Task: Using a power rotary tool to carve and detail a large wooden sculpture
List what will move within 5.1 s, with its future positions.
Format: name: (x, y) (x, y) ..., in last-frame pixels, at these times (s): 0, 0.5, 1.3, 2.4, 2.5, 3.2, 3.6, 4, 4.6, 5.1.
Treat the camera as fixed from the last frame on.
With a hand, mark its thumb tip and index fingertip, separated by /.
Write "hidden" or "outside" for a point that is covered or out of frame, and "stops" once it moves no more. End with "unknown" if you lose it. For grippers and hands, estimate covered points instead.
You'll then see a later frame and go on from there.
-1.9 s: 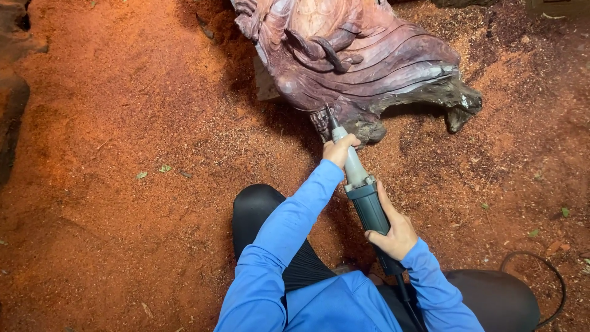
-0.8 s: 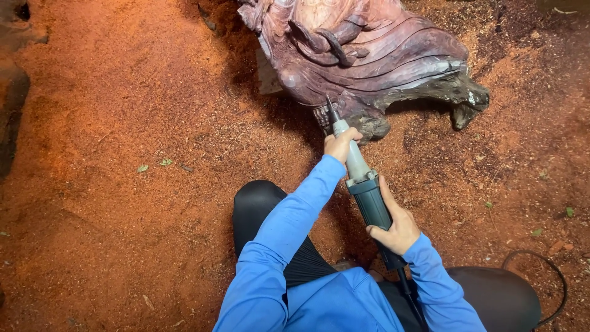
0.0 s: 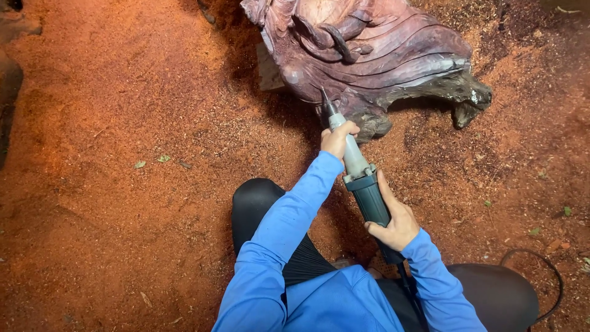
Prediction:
green and grey rotary carving tool: (361, 183) (362, 183) (362, 184) (385, 180) (382, 182) (368, 184) (372, 175) (373, 176) (379, 182) (378, 181)
left hand: (362, 130)/(350, 134) (362, 133)/(348, 136) (362, 134)/(346, 136) (383, 125)/(381, 130) (384, 124)/(375, 126) (370, 136)/(352, 136) (366, 128)/(350, 130) (373, 128)/(349, 130) (378, 136)/(357, 136) (377, 136)/(356, 135)
right hand: (364, 223)/(377, 168) (366, 225)/(378, 174) (368, 226)/(380, 174) (398, 238)/(413, 196) (388, 238)/(409, 193) (370, 237)/(393, 193) (383, 230)/(400, 183) (381, 229)/(399, 182) (387, 232)/(404, 184) (388, 233)/(404, 186)

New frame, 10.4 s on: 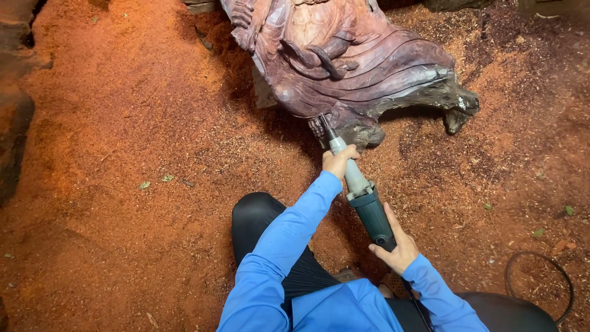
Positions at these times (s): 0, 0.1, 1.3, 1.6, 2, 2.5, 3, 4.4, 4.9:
green and grey rotary carving tool: (363, 198) (362, 196) (363, 194) (362, 194) (361, 195) (361, 194) (352, 196) (338, 195) (337, 195)
left hand: (356, 154)/(340, 154) (354, 152)/(338, 152) (358, 152)/(340, 152) (359, 151)/(342, 151) (347, 156)/(336, 152) (349, 154)/(344, 150) (348, 150)/(333, 151) (334, 156)/(322, 153) (334, 156)/(321, 153)
right hand: (371, 247)/(387, 202) (369, 244)/(386, 200) (369, 242)/(386, 197) (370, 241)/(385, 196) (371, 241)/(382, 195) (370, 240)/(381, 194) (363, 243)/(377, 199) (336, 237)/(352, 199) (336, 236)/(352, 198)

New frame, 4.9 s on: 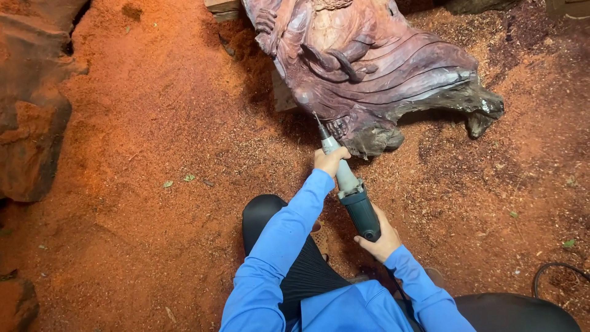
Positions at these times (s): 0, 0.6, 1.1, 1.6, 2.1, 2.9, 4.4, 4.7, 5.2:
left hand: (351, 157)/(337, 155) (354, 160)/(342, 157) (355, 161)/(346, 158) (354, 162)/(344, 159) (355, 163)/(343, 159) (361, 158)/(351, 155) (364, 160)/(352, 157) stops

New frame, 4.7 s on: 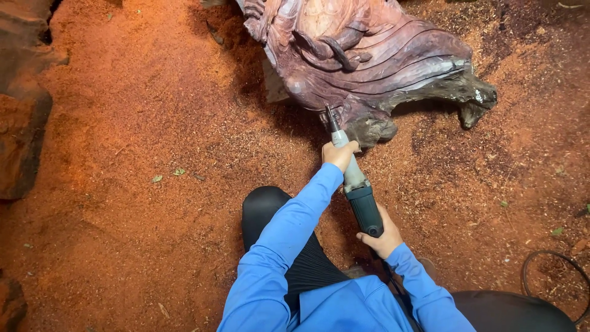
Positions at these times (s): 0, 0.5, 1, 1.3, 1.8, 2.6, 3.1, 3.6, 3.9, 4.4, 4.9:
green and grey rotary carving tool: (359, 191) (359, 191) (360, 191) (357, 193) (361, 190) (360, 188) (359, 192) (363, 205) (380, 206) (370, 196) (373, 201)
left hand: (359, 151)/(348, 148) (360, 151)/(348, 148) (359, 151)/(348, 150) (357, 153)/(344, 151) (364, 151)/(345, 148) (362, 149)/(345, 145) (359, 153)/(345, 151) (354, 161)/(338, 163) (370, 158)/(359, 152) (363, 151)/(347, 150) (362, 158)/(361, 149)
right hand: (355, 233)/(370, 200) (354, 234)/(369, 200) (356, 234)/(370, 201) (355, 235)/(370, 200) (358, 235)/(371, 202) (355, 232)/(370, 200) (356, 235)/(371, 201) (370, 254)/(382, 211) (389, 257)/(407, 204) (377, 250)/(394, 200) (381, 254)/(397, 204)

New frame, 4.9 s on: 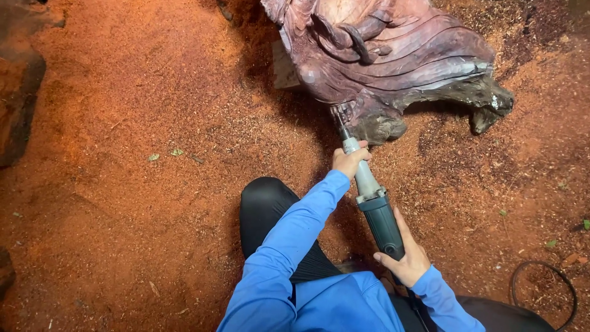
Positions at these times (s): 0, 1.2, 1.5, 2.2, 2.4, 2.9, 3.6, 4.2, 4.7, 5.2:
green and grey rotary carving tool: (373, 202) (368, 201) (366, 199) (373, 205) (371, 204) (361, 200) (366, 205) (368, 207) stops
left hand: (367, 157)/(366, 147) (364, 148)/(365, 141) (365, 148)/(362, 144) (369, 156)/(369, 147) (366, 148)/(370, 147) (359, 146)/(352, 151) (360, 153)/(367, 143) (363, 155)/(368, 142) stops
right hand: (377, 255)/(397, 207) (372, 255)/(394, 208) (368, 252)/(391, 206) (378, 258)/(398, 210) (378, 257)/(401, 210) (362, 252)/(387, 210) (368, 257)/(392, 214) (369, 258)/(393, 216) stops

